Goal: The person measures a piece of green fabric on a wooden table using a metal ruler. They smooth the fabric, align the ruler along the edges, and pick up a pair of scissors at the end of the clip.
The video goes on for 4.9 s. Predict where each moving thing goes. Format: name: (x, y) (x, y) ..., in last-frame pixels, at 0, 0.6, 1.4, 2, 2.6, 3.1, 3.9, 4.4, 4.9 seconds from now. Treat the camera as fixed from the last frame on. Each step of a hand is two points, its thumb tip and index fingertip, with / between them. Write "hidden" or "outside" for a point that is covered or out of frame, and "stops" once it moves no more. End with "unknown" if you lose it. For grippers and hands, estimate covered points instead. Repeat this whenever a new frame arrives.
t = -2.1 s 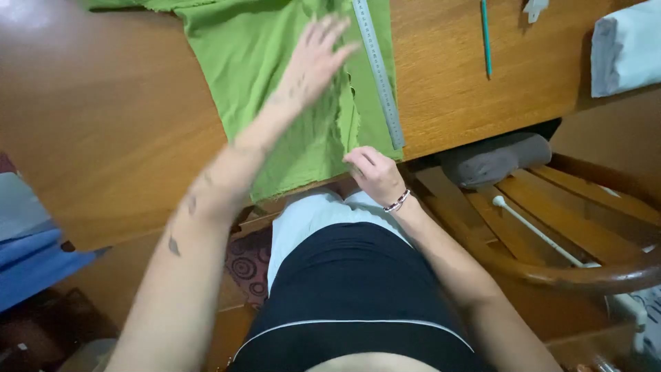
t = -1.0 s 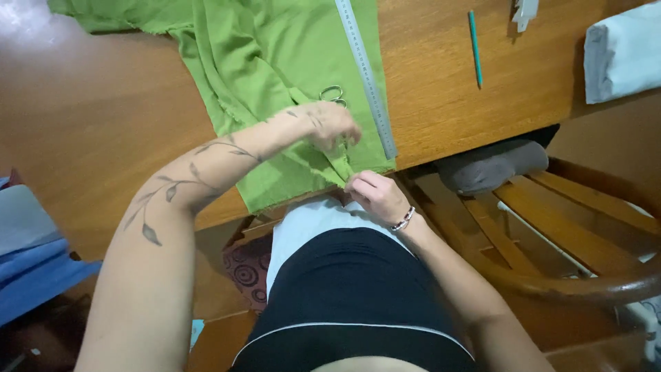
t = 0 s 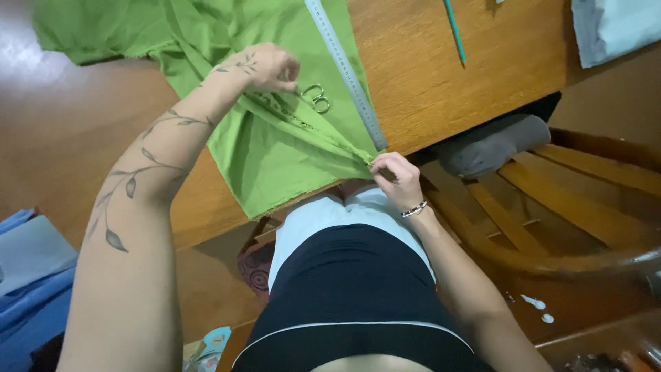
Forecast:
green fabric: (253, 93) (244, 76) (249, 64) (237, 66) (264, 59) (241, 57) (250, 79) (264, 93) (266, 110)
left hand: (298, 89)/(289, 87) (310, 106)/(310, 99) (338, 55)/(335, 59) (300, 80)/(302, 83) (271, 100)/(268, 96) (296, 48)/(309, 45) (321, 23)/(327, 8) (322, 171)/(331, 149) (299, 156)/(292, 127)
right hand: (374, 169)/(373, 171) (369, 168)/(368, 170) (379, 149)/(379, 146) (378, 150)/(377, 145) (378, 150)/(377, 146) (378, 150)/(378, 145) (376, 149)/(377, 144) (374, 149)/(377, 141) (304, 147)/(294, 127)

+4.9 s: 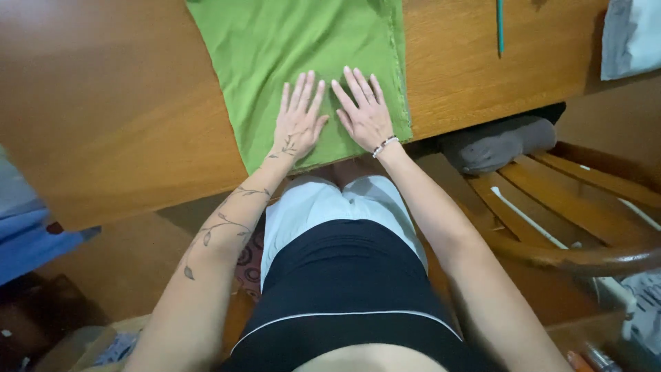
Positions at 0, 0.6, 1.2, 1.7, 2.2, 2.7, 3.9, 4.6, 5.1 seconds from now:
green fabric: (305, 57) (306, 90) (311, 94) (310, 101) (309, 104) (312, 101) (312, 103) (309, 104) (306, 101)
left hand: (330, 115)/(326, 83) (287, 121)/(267, 95) (310, 156)/(309, 154) (286, 150)/(290, 145) (298, 161)/(295, 149) (319, 173)/(316, 158) (309, 159)/(311, 154) (308, 168)/(307, 166) (308, 167)/(303, 169)
right hand: (336, 107)/(331, 82) (340, 100)/(340, 70) (325, 149)/(328, 143) (326, 145)/(325, 142) (331, 135)/(332, 131) (330, 155)/(328, 153) (327, 159)/(325, 156) (324, 172)/(320, 152) (324, 166)/(324, 160)

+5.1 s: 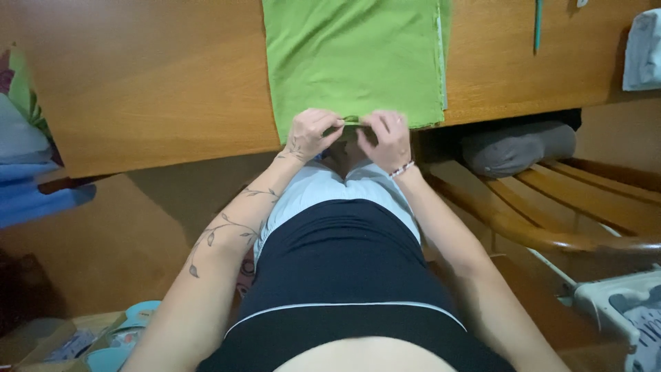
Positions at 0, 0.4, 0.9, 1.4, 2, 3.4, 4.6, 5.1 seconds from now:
left hand: (344, 127)/(339, 127) (342, 126)/(342, 129) (339, 122)/(344, 121) (333, 108)/(339, 106) (337, 121)/(342, 120) (289, 130)/(290, 121) (271, 142)/(269, 139) (283, 103)/(271, 88)
right hand: (358, 131)/(360, 122) (397, 106)/(380, 112) (432, 93)/(437, 93) (461, 62)/(460, 61) (431, 96)/(440, 92) (414, 100)/(420, 86) (392, 100)/(393, 92) (318, 118)/(314, 90)

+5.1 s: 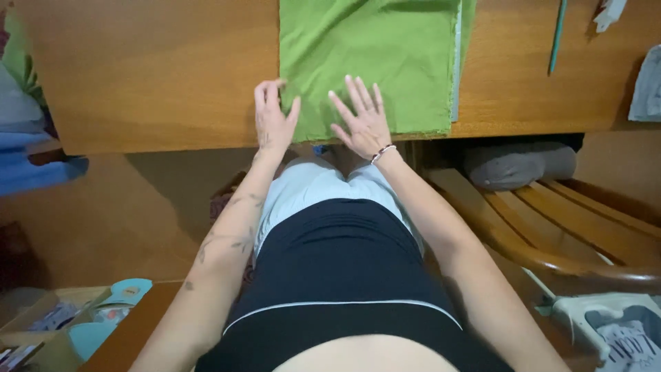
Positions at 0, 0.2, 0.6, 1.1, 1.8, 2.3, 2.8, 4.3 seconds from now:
left hand: (295, 102)/(285, 86) (304, 60)/(276, 45) (297, 64)/(279, 63) (306, 84)/(305, 65) (350, 125)/(351, 88) (346, 126)/(350, 90) (400, 137)/(399, 120) (421, 143)/(431, 124)
right hand: (329, 121)/(328, 92) (325, 134)/(323, 98) (330, 132)/(333, 91) (432, 92)/(435, 81) (452, 121)/(461, 115) (455, 127)/(461, 121) (453, 124)/(461, 116) (443, 130)/(457, 123)

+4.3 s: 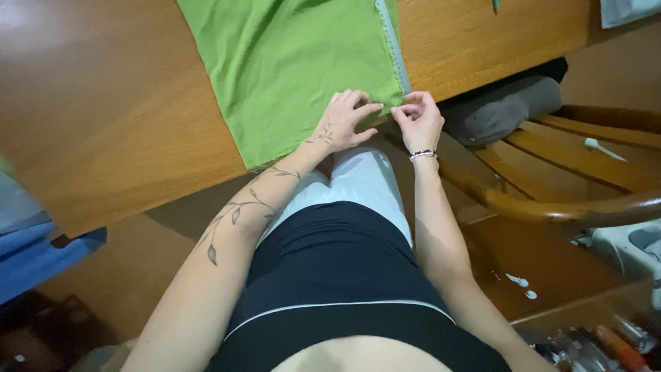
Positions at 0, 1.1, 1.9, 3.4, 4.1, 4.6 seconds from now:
green fabric: (294, 62) (297, 64) (295, 64) (296, 64) (291, 53) (277, 18)
left hand: (375, 131)/(378, 110) (373, 120)/(378, 105) (370, 113)/(377, 103) (362, 122)/(375, 112) (367, 130)/(368, 97) (370, 104)/(368, 87)
right hand: (394, 111)/(404, 100) (404, 96)/(413, 90) (385, 100)/(395, 94) (393, 102)/(402, 89) (351, 82)/(349, 57) (369, 48)/(371, 31)

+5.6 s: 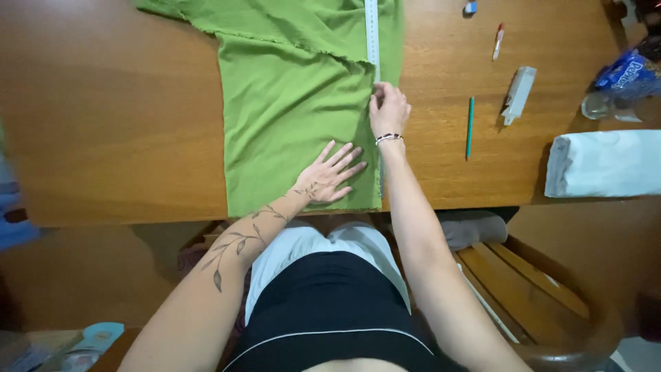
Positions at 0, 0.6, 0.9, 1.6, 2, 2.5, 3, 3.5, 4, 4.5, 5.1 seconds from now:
metal scissors: hidden hidden hidden hidden hidden (347, 122) (371, 103) (400, 82) (254, 87) stops
left hand: (352, 189)/(365, 164) (352, 192)/(357, 171) (353, 189)/(359, 168) (354, 191)/(357, 172) (353, 190)/(360, 168) (352, 191)/(361, 169) (353, 192)/(361, 169) (352, 191)/(360, 167) (353, 192)/(352, 175) (347, 190)/(353, 170) (347, 190)/(359, 164)
right hand: (373, 98)/(375, 88) (320, 129)/(317, 119) (366, 114)/(370, 107) (347, 134)/(344, 129) (351, 128)/(348, 123) (356, 141)/(354, 124) (354, 127)/(352, 114) (417, 102)/(421, 98) (283, 102)/(282, 92) (333, 141)/(332, 126) (337, 136)/(340, 119)

